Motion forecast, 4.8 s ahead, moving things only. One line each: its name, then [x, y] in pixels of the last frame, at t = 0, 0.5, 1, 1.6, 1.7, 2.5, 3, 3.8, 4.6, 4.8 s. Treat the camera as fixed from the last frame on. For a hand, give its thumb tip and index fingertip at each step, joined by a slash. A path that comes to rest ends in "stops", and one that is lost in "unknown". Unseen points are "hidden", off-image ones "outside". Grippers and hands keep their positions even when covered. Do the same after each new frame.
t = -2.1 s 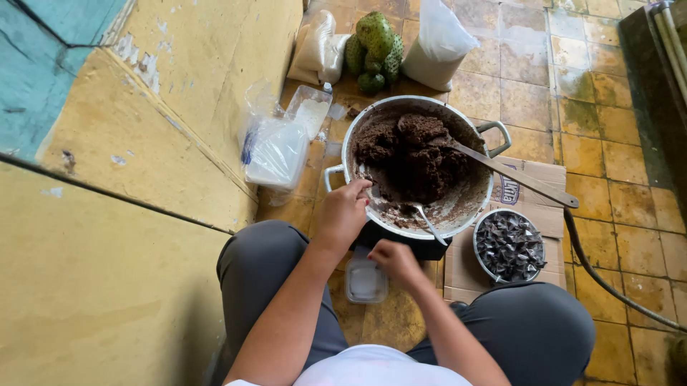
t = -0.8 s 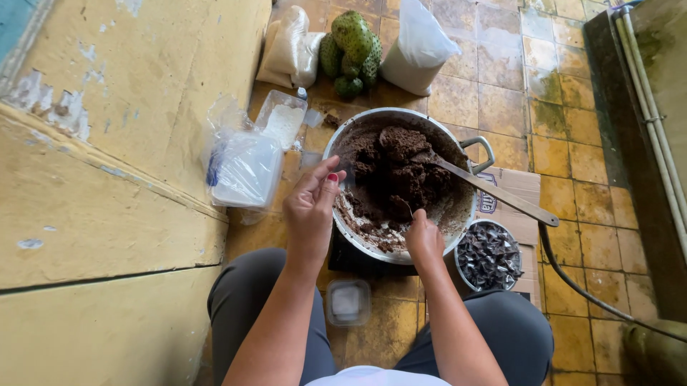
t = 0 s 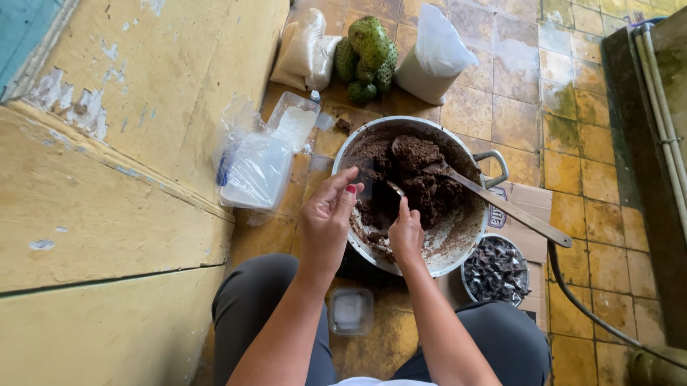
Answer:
metal spoon: [397, 191] [392, 195] [387, 199] [386, 197] [388, 197] [383, 211] [394, 217] [400, 214] [397, 214] [395, 218]
right hand: [403, 219]/[405, 198] [401, 220]/[402, 202] [395, 218]/[392, 205] [399, 217]/[394, 204] [401, 215]/[398, 204] [401, 223]/[393, 214] [408, 230]/[402, 223] [416, 237]/[409, 216] [411, 234]/[405, 217] [408, 233]/[399, 223]

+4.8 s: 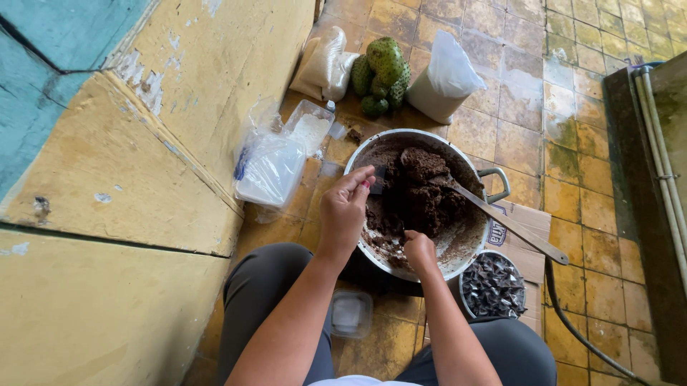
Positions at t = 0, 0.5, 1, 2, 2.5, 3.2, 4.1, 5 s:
metal spoon: [401, 223] [395, 231] [429, 204] [402, 207] [404, 209] [416, 209] hidden hidden
small clear plastic wrapper: [376, 180] [377, 184] [384, 191] [385, 198] [383, 199] [385, 198] [390, 213] [396, 232]
small lump of brown paste: hidden hidden [420, 188] [386, 194] [383, 196] [384, 197] [390, 211] [398, 231]
left hand: [365, 185]/[373, 169] [366, 188]/[376, 172] [382, 202]/[389, 185] [381, 207]/[379, 182] [379, 207]/[374, 182] [376, 207]/[371, 180] [377, 216]/[373, 196] [386, 224]/[391, 219]
right hand: [411, 242]/[403, 232] [408, 243]/[405, 235] [445, 228]/[438, 212] [409, 250]/[415, 223] [414, 249]/[420, 223] [428, 246]/[431, 224] [414, 242]/[409, 230] [412, 241]/[412, 229]

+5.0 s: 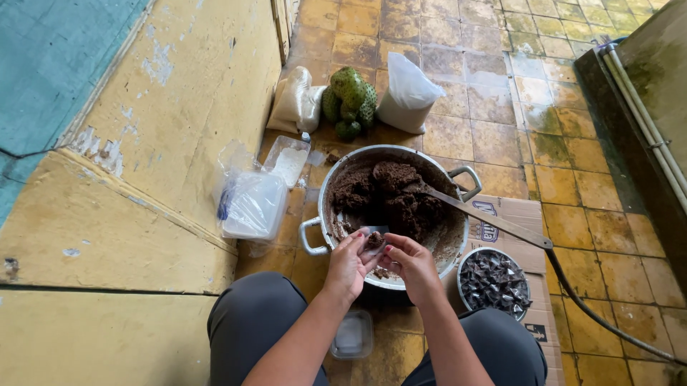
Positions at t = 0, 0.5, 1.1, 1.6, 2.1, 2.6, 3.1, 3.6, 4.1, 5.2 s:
metal spoon: hidden hidden hidden hidden [404, 262] [401, 252] [407, 233] [396, 239] [393, 241] hidden
small clear plastic wrapper: [372, 241] [379, 255] [384, 253] [382, 237] [376, 244] [378, 242] [380, 244] [380, 246] [380, 246] [376, 239]
left hand: [362, 235]/[366, 230] [367, 250]/[371, 246] [367, 246]/[374, 242] [372, 241]/[374, 229] [355, 233]/[361, 224] [366, 246]/[360, 224] [368, 249]/[363, 223] [372, 244]/[364, 221] [375, 246]/[365, 222] [363, 245]/[355, 219]
right hand: [387, 247]/[387, 236] [393, 261]/[385, 244] [398, 245]/[390, 232] [398, 244]/[396, 233] [407, 240]/[406, 231] [407, 258]/[410, 256] [425, 251]/[419, 244] [414, 253]/[408, 247] [414, 257]/[406, 248] [407, 245]/[398, 231]

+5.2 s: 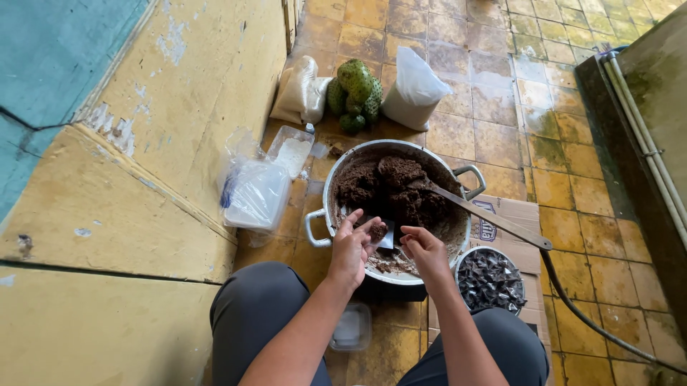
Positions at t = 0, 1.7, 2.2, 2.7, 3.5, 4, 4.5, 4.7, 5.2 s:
left hand: [368, 238]/[360, 213] [368, 237]/[364, 210] [369, 239]/[363, 212] [367, 239]/[362, 211] [371, 234]/[365, 214] [366, 225]/[371, 221] [367, 229]/[372, 227] stops

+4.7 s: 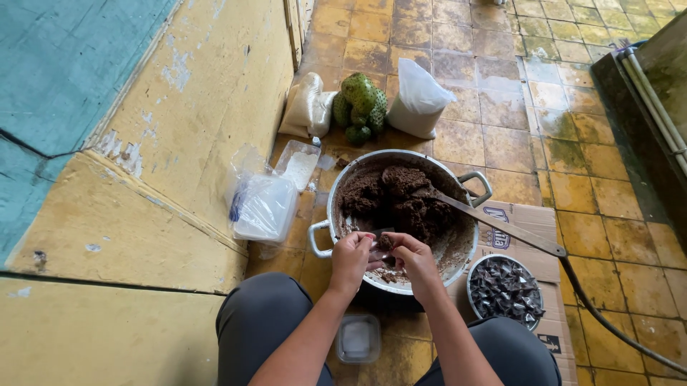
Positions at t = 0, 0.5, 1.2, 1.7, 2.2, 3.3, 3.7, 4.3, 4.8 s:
left hand: [370, 238]/[375, 237] [366, 239]/[372, 239] [363, 246]/[369, 248] [370, 238]/[366, 229] [370, 239]/[369, 224] [374, 243]/[370, 225] [373, 246]/[369, 225] [369, 246]/[369, 227] [382, 250]/[380, 220]
right hand: [393, 254]/[385, 237] [391, 255]/[381, 235] [383, 260]/[372, 243] [387, 248]/[384, 234] [398, 238]/[395, 228] [395, 251]/[385, 235] [394, 249]/[383, 231] [394, 243]/[377, 235] [402, 244]/[392, 229]

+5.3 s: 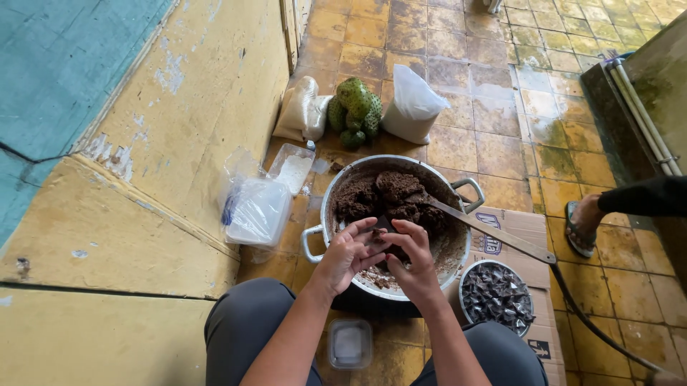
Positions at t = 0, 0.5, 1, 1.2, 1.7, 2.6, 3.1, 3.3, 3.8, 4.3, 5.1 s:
small clear plastic wrapper: [380, 236] [384, 233] [385, 238] [385, 238] [387, 238] [389, 238] [393, 238] [394, 238] [398, 244] [401, 247] [388, 234]
small lump of brown paste: [379, 238] [382, 238] hidden hidden hidden [388, 238] [392, 238] [394, 238] [398, 244] [401, 247] hidden
left hand: [367, 254]/[376, 221] [383, 251]/[381, 224] [390, 241]/[390, 226] [390, 240]/[390, 225] [387, 238]/[389, 226] [381, 235]/[381, 226] [385, 242]/[387, 228] [387, 245]/[392, 230] [392, 248]/[399, 235] [400, 247]/[402, 234] [384, 236]/[385, 227]
right hand: [391, 256]/[383, 236] [391, 242]/[384, 233] [396, 239]/[394, 229] [394, 239]/[393, 230] [394, 238]/[399, 230] [393, 244]/[393, 242] [405, 242]/[409, 227] [405, 247]/[400, 224] [409, 244]/[388, 225] [408, 244]/[389, 225] [386, 244]/[388, 233]

